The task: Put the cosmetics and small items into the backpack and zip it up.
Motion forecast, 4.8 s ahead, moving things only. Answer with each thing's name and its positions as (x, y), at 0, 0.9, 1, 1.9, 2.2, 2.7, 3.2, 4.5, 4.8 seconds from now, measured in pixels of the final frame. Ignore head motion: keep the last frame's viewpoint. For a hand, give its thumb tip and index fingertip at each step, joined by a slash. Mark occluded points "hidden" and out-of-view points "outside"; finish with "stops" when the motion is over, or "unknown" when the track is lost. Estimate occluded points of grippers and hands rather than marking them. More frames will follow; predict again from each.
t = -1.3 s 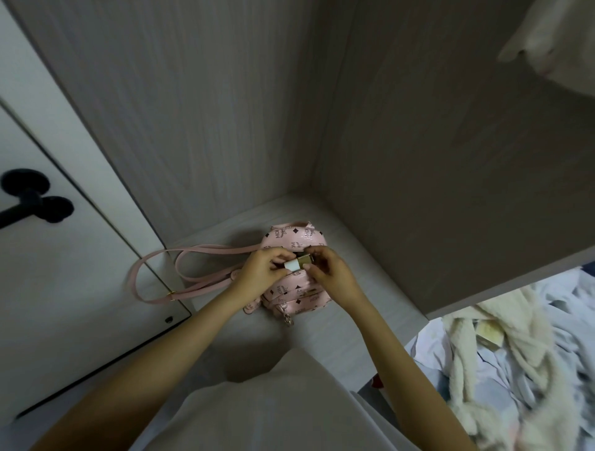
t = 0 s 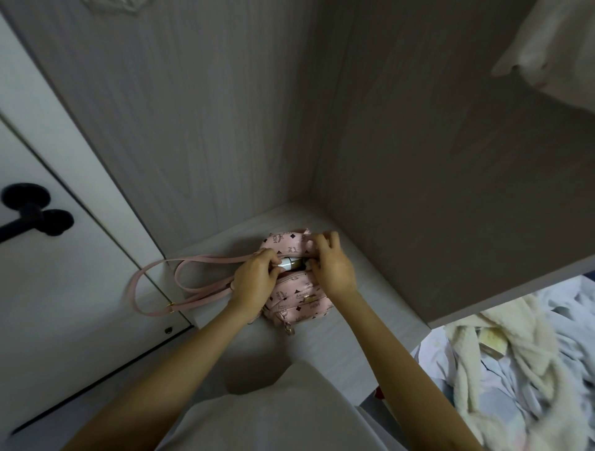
left hand: (281, 268)/(277, 263) (281, 272)/(281, 253) (287, 273)/(284, 263) (301, 299)/(284, 240) (271, 301)/(260, 273) (265, 293)/(255, 273) (265, 290)/(270, 286) (253, 290)/(253, 286) (250, 296)/(249, 292)
right hand: (315, 260)/(312, 242) (334, 262)/(325, 254) (332, 263)/(323, 260) (300, 262)/(308, 275) (308, 260)/(308, 275) (305, 263)/(307, 277) (269, 269)/(271, 278) (302, 299)/(294, 274) (303, 302)/(294, 275)

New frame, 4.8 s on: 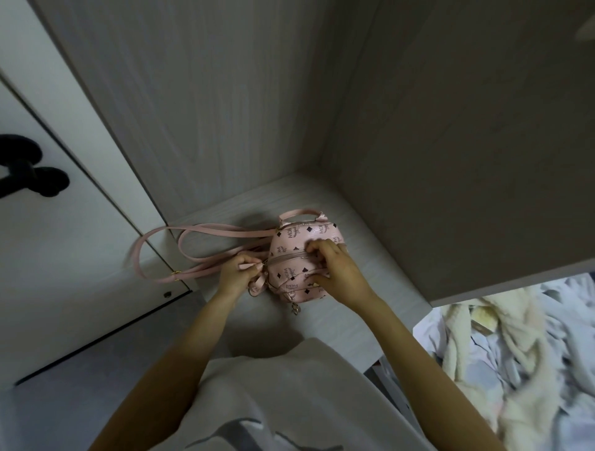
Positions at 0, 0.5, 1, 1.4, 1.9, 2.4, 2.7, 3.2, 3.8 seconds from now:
pink patterned mini backpack: (305, 261) (305, 258) (307, 257) (308, 255) (310, 250) (312, 246) (321, 209) (321, 172) (313, 165)
left hand: (259, 269)/(258, 265) (254, 272)/(245, 242) (205, 267)/(203, 226) (242, 226)/(245, 228) (272, 226)/(252, 198) (302, 294)/(276, 240) (314, 247)/(288, 200) (303, 200)/(290, 167) (295, 191)/(285, 167)
right hand: (315, 279)/(308, 251) (310, 284)/(310, 250) (314, 284)/(318, 262) (283, 289)/(313, 258) (298, 292)/(321, 251) (297, 271)/(329, 256) (311, 227)/(329, 220) (306, 189)/(309, 192) (306, 183)/(315, 181)

